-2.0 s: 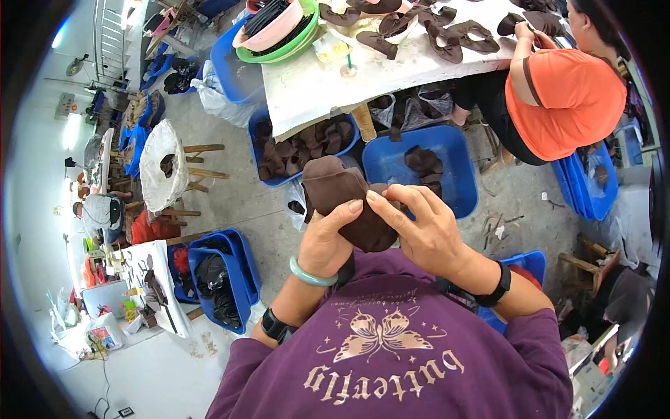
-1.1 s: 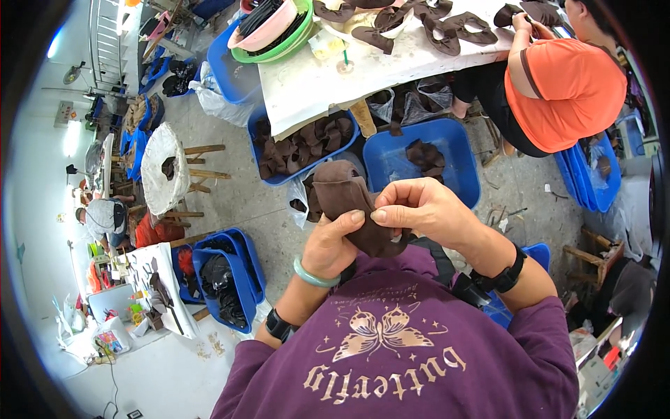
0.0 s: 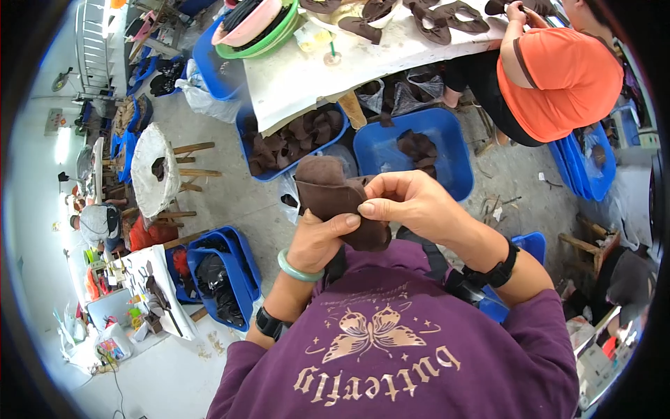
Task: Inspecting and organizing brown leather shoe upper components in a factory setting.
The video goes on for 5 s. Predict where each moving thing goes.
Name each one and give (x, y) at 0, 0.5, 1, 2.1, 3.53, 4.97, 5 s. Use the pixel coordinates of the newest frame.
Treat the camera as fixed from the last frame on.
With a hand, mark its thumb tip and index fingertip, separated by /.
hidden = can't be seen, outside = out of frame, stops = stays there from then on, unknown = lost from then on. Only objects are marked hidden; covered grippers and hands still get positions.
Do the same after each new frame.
brown leather shoe upper: (337, 199) (363, 213) (384, 159) stops
brown leather shoe upper: hidden (398, 155) (387, 173) (366, 166) (342, 186) (352, 193) (352, 193)
left hand: (352, 215)/(354, 188) (370, 217)/(370, 208) (353, 267)/(350, 264) (360, 182)/(366, 176) (347, 210)/(366, 201) (353, 211)/(358, 196) (353, 212)/(358, 196)
right hand: (363, 204)/(362, 205) (379, 205)/(382, 207) (387, 181)/(387, 179) (380, 211)/(374, 212) (362, 199)/(360, 204) (370, 209)/(369, 206) (370, 209)/(370, 206)

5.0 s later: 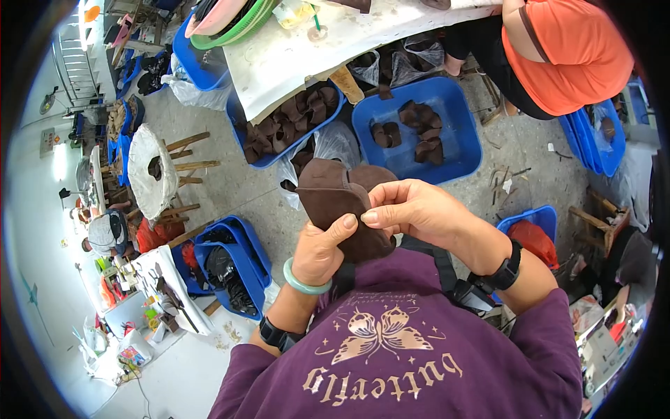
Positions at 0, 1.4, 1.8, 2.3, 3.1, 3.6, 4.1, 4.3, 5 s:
brown leather shoe upper: (343, 205) (358, 206) (247, 277) (180, 323) (110, 195) (97, 134) (102, 95) (107, 80) (114, 42)
left hand: (350, 217)/(355, 196) (354, 191)/(364, 171) (237, 275)/(242, 256) (175, 323)/(171, 312) (109, 197)/(109, 187) (97, 134)/(98, 127) (103, 95)/(106, 89) (108, 79)/(112, 74) (113, 40)/(115, 38)
right hand: (369, 215)/(369, 209) (402, 193)/(394, 188) (271, 273)/(269, 265) (188, 327)/(184, 316) (114, 190)/(111, 182) (103, 122)/(94, 123) (107, 85)/(99, 85) (112, 72)/(104, 71) (117, 39)/(119, 36)

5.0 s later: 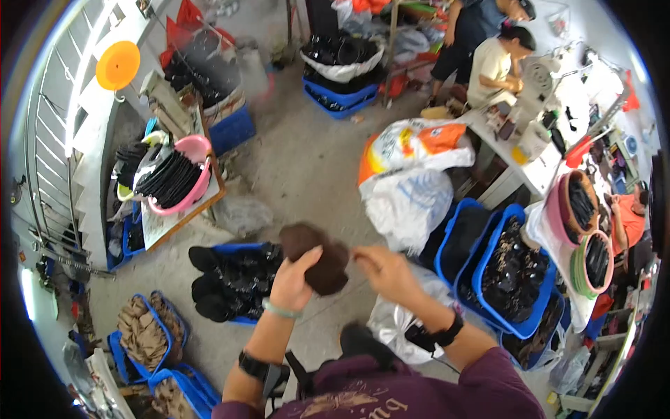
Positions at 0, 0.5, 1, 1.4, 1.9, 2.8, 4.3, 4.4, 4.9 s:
brown leather shoe upper: (316, 258) (302, 127) (330, 62) (363, 46) (393, 25) (431, 29) (456, 32) stops
left hand: (316, 253)/(321, 243) (305, 120)/(312, 119) (331, 53)/(337, 58) (369, 38)/(374, 41) (397, 17)/(400, 21) (439, 25)/(439, 26) (459, 33)/(462, 36) stops
right hand: (360, 262)/(357, 250) (320, 117)/(318, 123) (341, 52)/(339, 53) (376, 36)/(375, 37) (402, 14)/(398, 19) (441, 24)/(439, 26) (457, 37)/(463, 31) stops

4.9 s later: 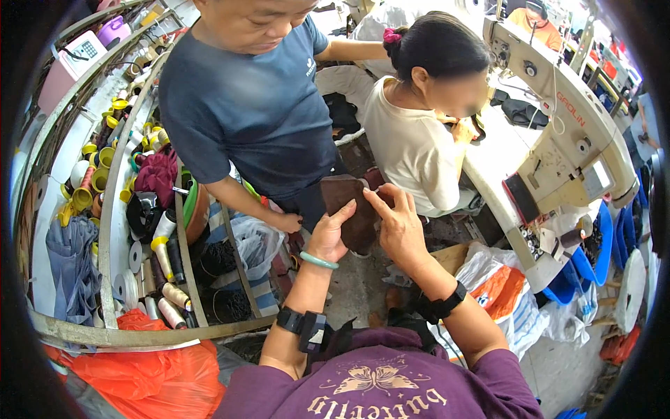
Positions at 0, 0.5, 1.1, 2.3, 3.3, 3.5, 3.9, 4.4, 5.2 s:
left hand: (352, 202)/(358, 193) (350, 200)/(358, 193) (352, 194)/(362, 187) (350, 208)/(357, 202) (356, 214)/(358, 203) (359, 217)/(360, 205) (355, 218)/(358, 208) (352, 214)/(358, 210) (368, 200)/(376, 193)
right hand: (386, 221)/(370, 190) (387, 221)/(372, 194) (387, 217)/(376, 191) (366, 203)/(363, 205) (365, 202)/(362, 205) (366, 198)/(364, 204) (363, 199)/(361, 204) (365, 205)/(361, 209) (375, 196)/(378, 187)

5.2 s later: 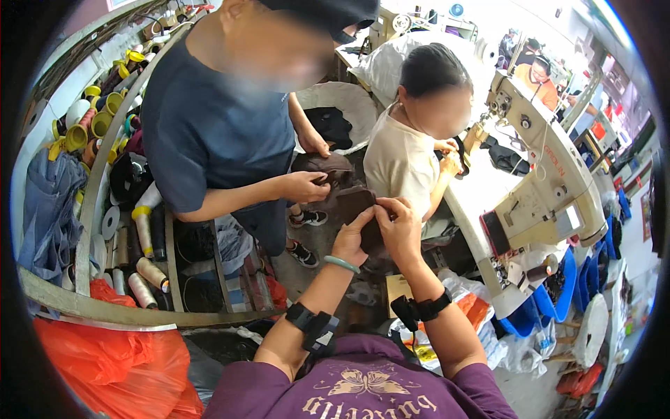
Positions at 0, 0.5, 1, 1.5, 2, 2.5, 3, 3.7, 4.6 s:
brown leather shoe upper: (361, 215) (361, 214) (358, 212) (354, 215) (350, 213) (362, 218) (363, 222) (367, 233) (369, 233)
left hand: (369, 210)/(376, 205) (372, 215)/(374, 207) (371, 216)/(375, 211) (367, 220)/(364, 220) (362, 226)/(353, 230) (367, 221)/(367, 219) (370, 220)/(370, 219) (373, 229)/(376, 225) (375, 225)/(382, 220)
right hand: (379, 207)/(381, 199) (384, 204)/(387, 202) (383, 206)/(385, 205) (377, 212)/(377, 208) (366, 204)/(367, 200) (383, 208)/(378, 215) (382, 214)/(381, 214) (388, 218)/(383, 225) (397, 240)/(389, 219)

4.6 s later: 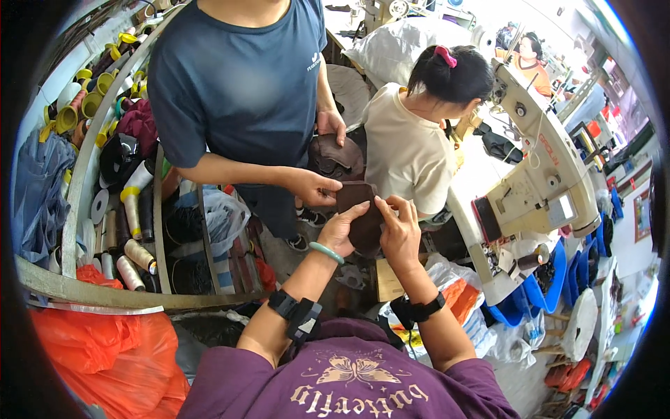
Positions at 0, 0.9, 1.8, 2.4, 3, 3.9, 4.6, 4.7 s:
brown leather shoe upper: (359, 213) (358, 222) (355, 266) (341, 255) stops
left hand: (366, 204)/(372, 200) (369, 227)/(374, 220) (375, 305)/(376, 294) (386, 325)/(358, 307) (426, 349)/(420, 354) (553, 371)/(550, 369) (583, 380)/(580, 381) (582, 384)/(580, 385)
right hand: (388, 220)/(380, 198) (389, 244)/(385, 217) (412, 392)/(415, 385) outside outside (539, 410)/(535, 413) (565, 398)/(562, 401) (568, 396)/(565, 398)

